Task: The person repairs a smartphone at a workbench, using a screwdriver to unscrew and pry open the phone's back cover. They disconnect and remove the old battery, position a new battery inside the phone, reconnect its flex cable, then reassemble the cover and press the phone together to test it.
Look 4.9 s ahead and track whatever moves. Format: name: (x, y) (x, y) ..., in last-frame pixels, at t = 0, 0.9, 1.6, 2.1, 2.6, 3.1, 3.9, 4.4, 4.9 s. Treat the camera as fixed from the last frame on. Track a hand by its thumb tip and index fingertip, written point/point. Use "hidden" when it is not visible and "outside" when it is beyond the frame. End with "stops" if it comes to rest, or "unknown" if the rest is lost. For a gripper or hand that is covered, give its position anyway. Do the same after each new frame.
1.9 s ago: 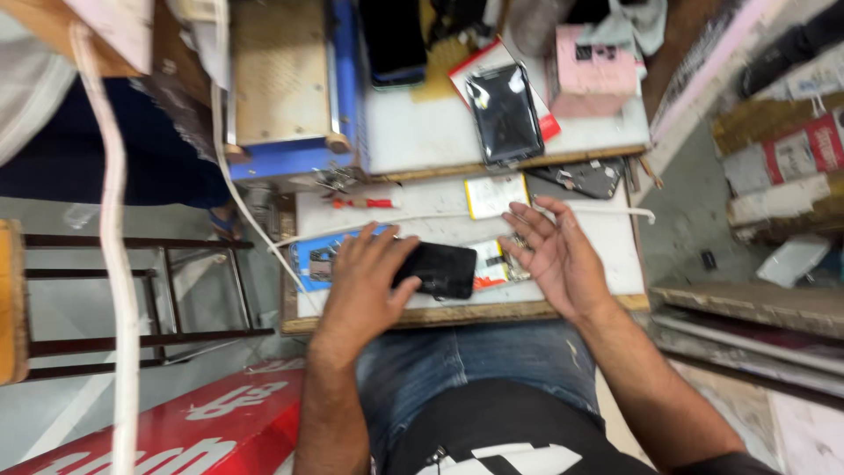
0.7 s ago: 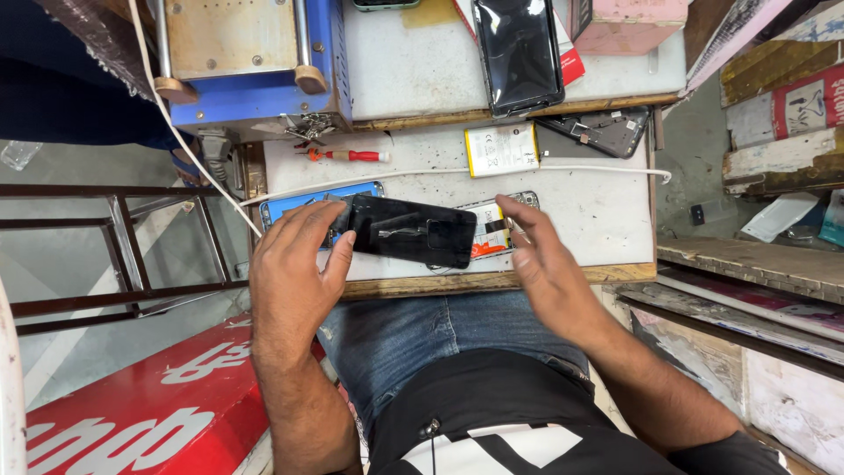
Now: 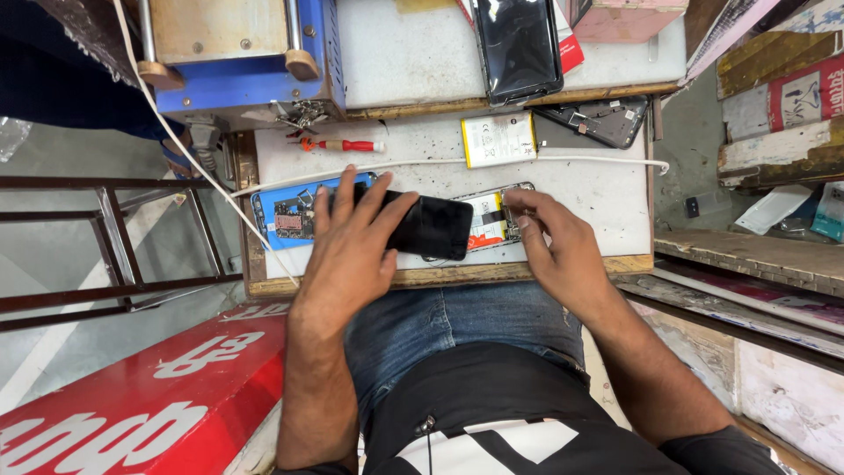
black phone display assembly: (406, 223) (408, 223) (416, 210) (434, 239) (436, 239) (437, 224) (314, 205) (323, 209) (332, 210)
blue phone back cover with parts: (306, 212) (306, 212) (306, 212) (306, 212) (306, 212) (306, 212) (306, 212) (317, 230) (325, 229)
left hand: (395, 253)/(410, 195) (402, 260)/(423, 204) (408, 263)/(398, 204) (393, 250)/(440, 211) (397, 246)/(441, 212) (429, 259)/(421, 223) (310, 217)/(314, 204) (325, 246)/(310, 198) (329, 253)/(290, 192)
right hand: (522, 220)/(513, 196) (524, 199)/(518, 162) (519, 214)/(498, 195) (500, 150)/(478, 136) (449, 193)/(451, 169) (446, 211)/(459, 173) (413, 232)/(402, 202) (392, 243)/(373, 192) (394, 235)/(367, 176)

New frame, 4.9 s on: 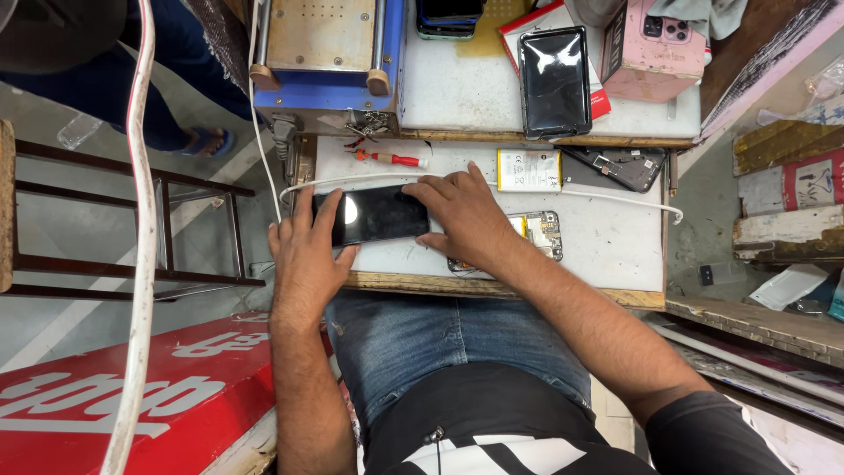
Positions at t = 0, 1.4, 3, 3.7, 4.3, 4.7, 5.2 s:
black phone display assembly: (369, 215) (386, 219) hidden hidden hidden hidden hidden
blue phone back cover with parts: (369, 220) (396, 222) hidden hidden hidden hidden hidden
left hand: (359, 255)/(335, 194) (386, 255)/(378, 201) (521, 38)/outside (464, 246)/(467, 208) (360, 231)/(355, 214) (465, 243)/(463, 222) (463, 238)/(460, 216)
right hand: (422, 245)/(406, 188) (586, 234)/(579, 225) (589, 236)/(581, 229) (576, 238)/(569, 227) (537, 268)/(540, 238) (534, 275)/(530, 250) (532, 267)/(530, 246)

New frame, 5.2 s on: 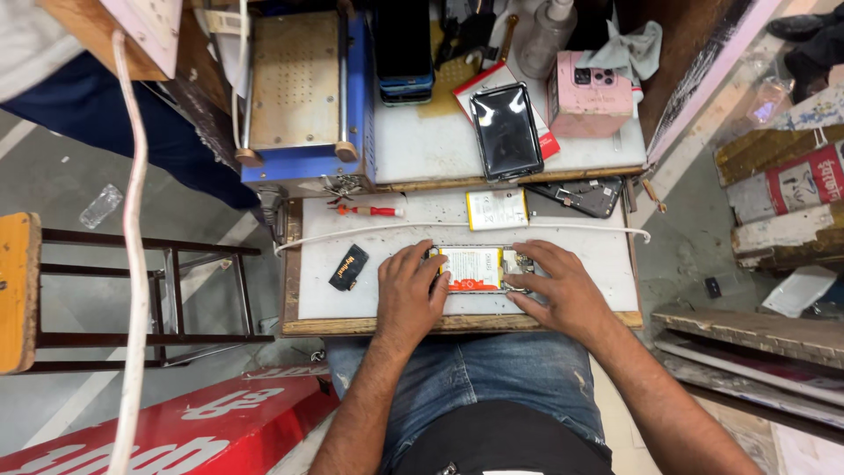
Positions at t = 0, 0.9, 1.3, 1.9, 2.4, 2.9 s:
gold smartphone: hidden (229, 268) (459, 279) (441, 248) (412, 254) (418, 251)
left hand: (445, 277)/(441, 257) (270, 299)/(284, 275) (397, 275)/(407, 249) (403, 251)/(422, 227) (441, 268)/(390, 210) (456, 264)/(369, 216)
right hand: (513, 299)/(509, 279) (516, 296)/(513, 280) (537, 263)/(493, 267) (482, 273)/(463, 246) (459, 306)/(445, 276) (458, 310)/(441, 287)

